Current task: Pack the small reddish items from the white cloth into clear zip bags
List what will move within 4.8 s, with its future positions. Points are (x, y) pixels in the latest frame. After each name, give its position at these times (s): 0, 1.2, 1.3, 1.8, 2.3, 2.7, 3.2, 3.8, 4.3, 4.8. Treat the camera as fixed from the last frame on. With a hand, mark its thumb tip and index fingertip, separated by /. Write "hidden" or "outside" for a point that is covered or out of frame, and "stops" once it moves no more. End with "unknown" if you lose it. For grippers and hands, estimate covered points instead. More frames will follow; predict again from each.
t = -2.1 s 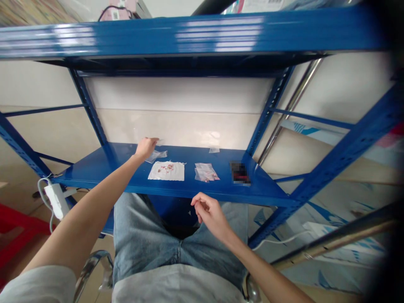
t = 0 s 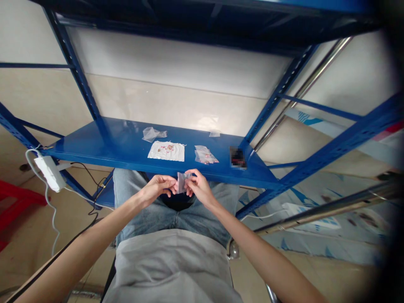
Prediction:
clear zip bag: (181, 183) (183, 182) (177, 184) (179, 190) (178, 189) (179, 192) (178, 193) (169, 183) (174, 186) (179, 177)
left hand: (176, 181)/(177, 186) (177, 180)/(177, 185) (177, 181)/(177, 185) (181, 189)/(179, 191) (180, 188)/(180, 191) (179, 191)/(180, 193) (174, 195)/(176, 198) (175, 194)/(175, 197) (175, 196)/(175, 200) (170, 176)/(171, 172)
right hand: (185, 179)/(186, 174) (197, 176)/(196, 167) (192, 180)/(189, 175) (174, 194)/(181, 193) (178, 189)/(178, 193) (181, 191)/(182, 197) (181, 195)/(182, 200) (182, 192)/(182, 183) (184, 191)/(181, 185) (188, 179)/(189, 176)

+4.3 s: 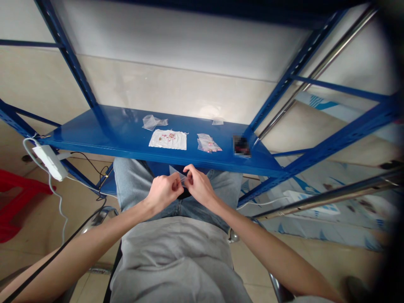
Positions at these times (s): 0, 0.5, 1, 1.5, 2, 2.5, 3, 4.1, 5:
clear zip bag: (177, 175) (183, 166) (181, 167) (185, 165) (168, 125) (168, 130) (165, 128) stops
left hand: (179, 185)/(178, 188) (173, 165)/(174, 161) (177, 168)/(176, 171) (178, 170)/(177, 170) (162, 127)/(161, 126) (163, 126)/(166, 128) (160, 126)/(163, 127) (156, 125)/(160, 128) (159, 121)/(162, 125)
right hand: (188, 180)/(184, 173) (191, 167)/(192, 164) (189, 171)/(193, 159) (191, 170)/(196, 156) (197, 165)/(202, 155) (194, 169)/(195, 163) (195, 169)/(194, 168) (194, 172)/(192, 173) (192, 175)/(189, 177)

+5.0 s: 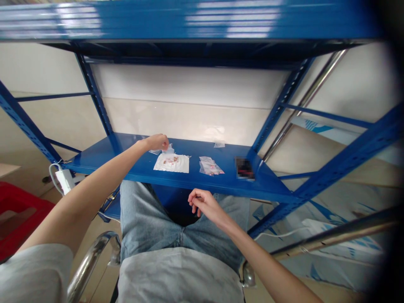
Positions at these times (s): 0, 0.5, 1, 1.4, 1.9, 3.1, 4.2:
clear zip bag: (167, 152) (160, 142) (155, 147) stops
clear zip bag: hidden hidden (207, 163) (211, 153) (179, 182) (188, 190) (185, 193)
left hand: (163, 147)/(165, 150) (158, 140)/(157, 138) unknown
right hand: (192, 200)/(190, 201) (192, 199)/(190, 201) (212, 164)/(212, 158) (214, 156)/(211, 156) (184, 187)/(183, 175) (186, 188)/(188, 193) (184, 190)/(187, 190)

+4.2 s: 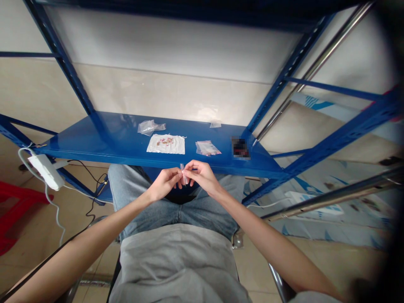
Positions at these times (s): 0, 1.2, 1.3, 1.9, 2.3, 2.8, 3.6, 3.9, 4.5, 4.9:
clear zip bag: (183, 174) (180, 174) (182, 175) (183, 177) (179, 167) (184, 173) (184, 168) (187, 169) (170, 145) (164, 134)
left hand: (185, 174)/(185, 181) (182, 178)/(181, 184) (182, 180)/(180, 185) (180, 182)/(178, 185) (173, 173)/(172, 176) (177, 179)/(177, 182) (180, 167)/(183, 171) (181, 169)/(181, 176) (164, 143)/(164, 146) (159, 131)/(159, 135)
right hand: (183, 171)/(185, 171) (182, 174)/(182, 177) (182, 176)/(183, 180) (186, 180)/(186, 181) (186, 176)/(188, 178) (187, 177)/(189, 173) (188, 169)/(190, 161) (191, 163)/(193, 160) (195, 167)/(195, 164) (197, 176)/(193, 177)

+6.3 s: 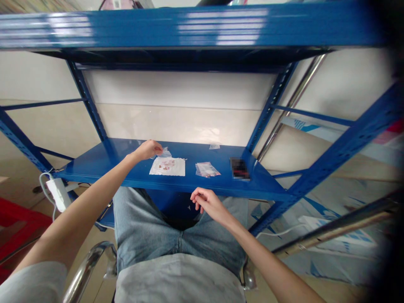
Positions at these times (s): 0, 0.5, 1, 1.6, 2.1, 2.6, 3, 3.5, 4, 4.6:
clear zip bag: (165, 155) (166, 158) (166, 155) (156, 147) (146, 153) stops
clear zip bag: hidden hidden hidden hidden (204, 168) (203, 167) (188, 184) (185, 198) (181, 203) (176, 201)
left hand: (162, 153)/(164, 153) (164, 155)/(165, 156) (160, 152)/(162, 153) (150, 143)/(150, 142) (141, 152)/(141, 152) unknown
right hand: (195, 198)/(192, 200) (195, 197)/(192, 200) (196, 197)/(192, 200) (196, 198)/(193, 201) (211, 168)/(209, 163) (208, 169)/(207, 170) (198, 177)/(194, 182) (189, 190)/(187, 195) (184, 196)/(183, 201) (180, 202)/(179, 203)

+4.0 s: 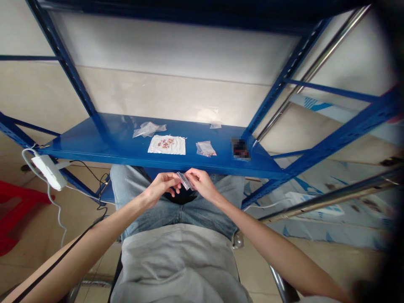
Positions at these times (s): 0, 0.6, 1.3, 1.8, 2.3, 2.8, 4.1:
left hand: (182, 179)/(181, 184) (183, 179)/(182, 181) (182, 183)/(182, 187) (181, 184)/(181, 188) (176, 182)/(177, 185) (179, 185)/(178, 190) (176, 171)/(175, 168)
right hand: (186, 174)/(185, 179) (183, 179)/(182, 180) (183, 184)/(184, 187) (184, 184)/(184, 187) (189, 183)/(190, 185) (185, 183)/(187, 182) (190, 175)/(187, 169)

